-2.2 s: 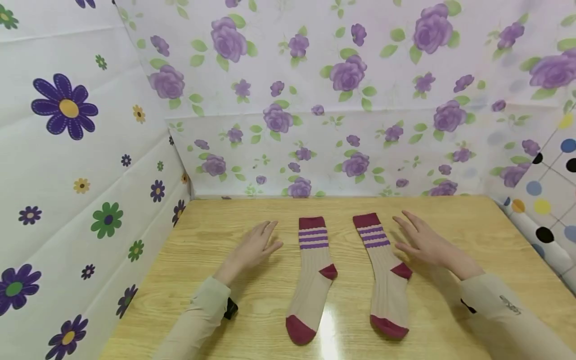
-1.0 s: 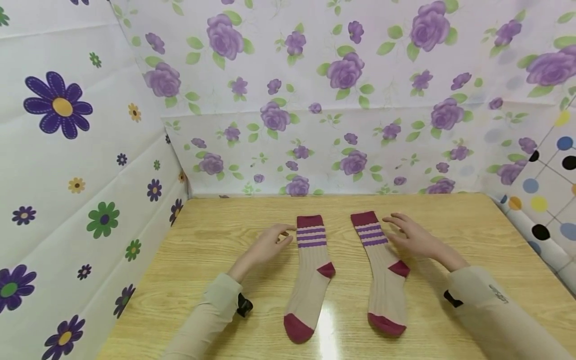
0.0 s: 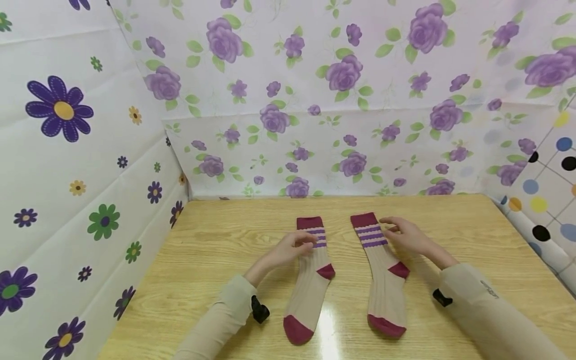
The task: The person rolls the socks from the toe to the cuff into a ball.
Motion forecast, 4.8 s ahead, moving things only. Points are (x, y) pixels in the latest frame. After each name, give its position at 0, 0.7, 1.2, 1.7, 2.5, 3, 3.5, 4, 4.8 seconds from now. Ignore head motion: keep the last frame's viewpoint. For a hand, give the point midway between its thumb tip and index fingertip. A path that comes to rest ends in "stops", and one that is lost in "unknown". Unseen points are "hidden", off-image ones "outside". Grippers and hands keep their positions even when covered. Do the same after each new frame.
beige sock with purple stripes and maroon toe: (385, 272) (385, 272) (385, 272) (385, 272) (386, 271) (383, 271) (377, 266) (370, 263) (357, 261)
left hand: (311, 240) (327, 250) (336, 254) (355, 260) (368, 265) (366, 263) (370, 271) (364, 278) (349, 279)
right hand: (376, 225) (373, 227) (374, 228) (375, 231) (368, 229) (368, 228) (367, 216) (363, 215) (354, 213)

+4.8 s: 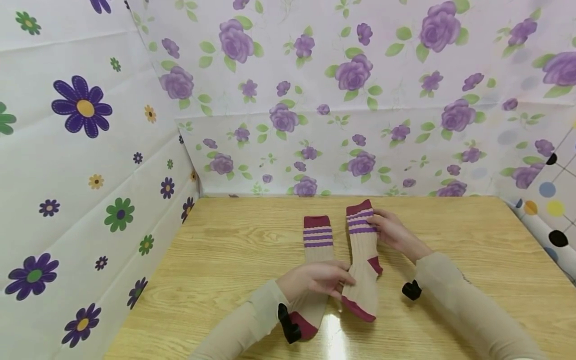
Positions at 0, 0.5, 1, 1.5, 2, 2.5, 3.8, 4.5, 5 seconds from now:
beige sock with purple stripes and maroon toe: (364, 261) (356, 259) (347, 259) (337, 260) (328, 265) (321, 266) (318, 268) stops
left hand: (355, 278) (345, 279) (334, 283) (320, 289) (306, 297) (300, 301) (290, 306) (290, 297) (297, 283)
right hand: (362, 213) (354, 212) (348, 213) (340, 214) (329, 216) (321, 218) (324, 223) (317, 238) (312, 255)

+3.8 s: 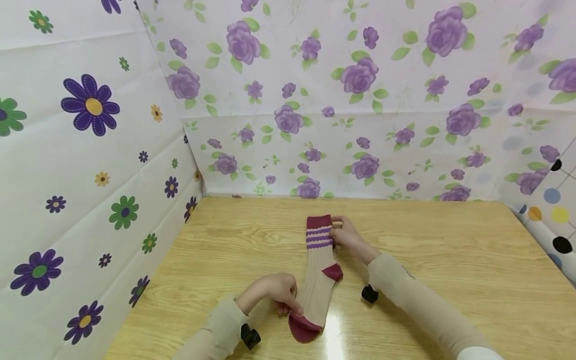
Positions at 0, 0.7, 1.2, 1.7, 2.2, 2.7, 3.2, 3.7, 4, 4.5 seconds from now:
left hand: (292, 307) (293, 299) (299, 285) (305, 309) (300, 328) (301, 324) (305, 322) (297, 311) (296, 310) (302, 314)
right hand: (326, 225) (320, 240) (315, 257) (315, 274) (313, 284) (317, 309) (315, 326) (306, 319) (301, 314) (304, 308)

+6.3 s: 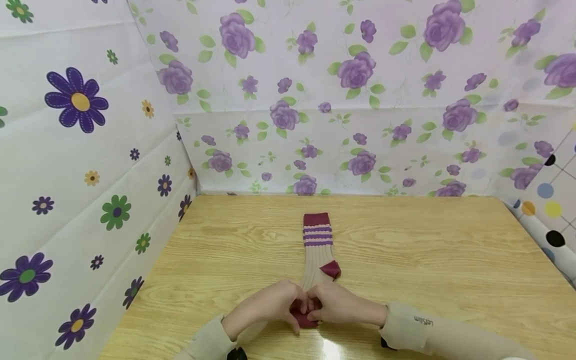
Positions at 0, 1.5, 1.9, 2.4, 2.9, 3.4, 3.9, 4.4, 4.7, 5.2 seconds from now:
left hand: (299, 319) (299, 300) (302, 300) (302, 311) (301, 307) (306, 304) (306, 297) stops
right hand: (305, 311) (307, 306) (308, 303) (311, 302) (310, 303) (314, 306) (312, 304) (311, 297) (311, 296) (315, 292)

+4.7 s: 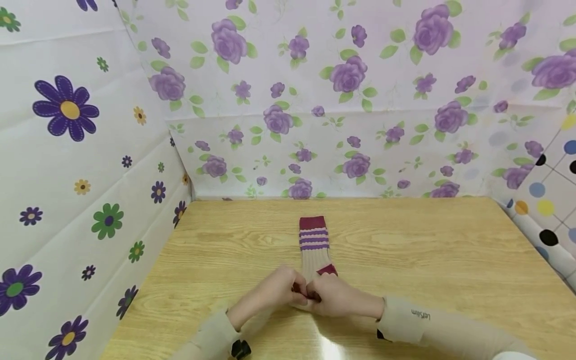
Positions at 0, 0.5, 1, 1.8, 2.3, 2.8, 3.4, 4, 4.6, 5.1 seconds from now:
left hand: (303, 299) (304, 298) (303, 297) (301, 285) (300, 285) (304, 296) (304, 290) (305, 282) (305, 276) (304, 272)
right hand: (308, 301) (311, 296) (312, 293) (307, 295) (314, 290) (314, 287) (313, 286) (312, 281) (311, 280) (316, 274)

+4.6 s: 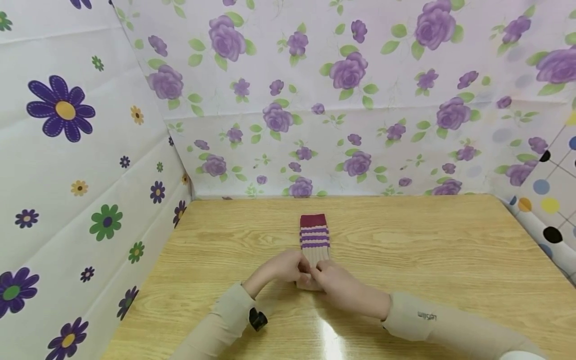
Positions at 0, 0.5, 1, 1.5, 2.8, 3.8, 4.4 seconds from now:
beige sock with purple stripes and maroon toe: (313, 256) (313, 255) (314, 254) (314, 250) (314, 250) (314, 246) (314, 244)
left hand: (305, 276) (305, 272) (308, 273) (309, 275) (304, 266) (312, 257) (311, 260)
right hand: (311, 280) (317, 273) (320, 276) (320, 273) (316, 273) (321, 263) (319, 260)

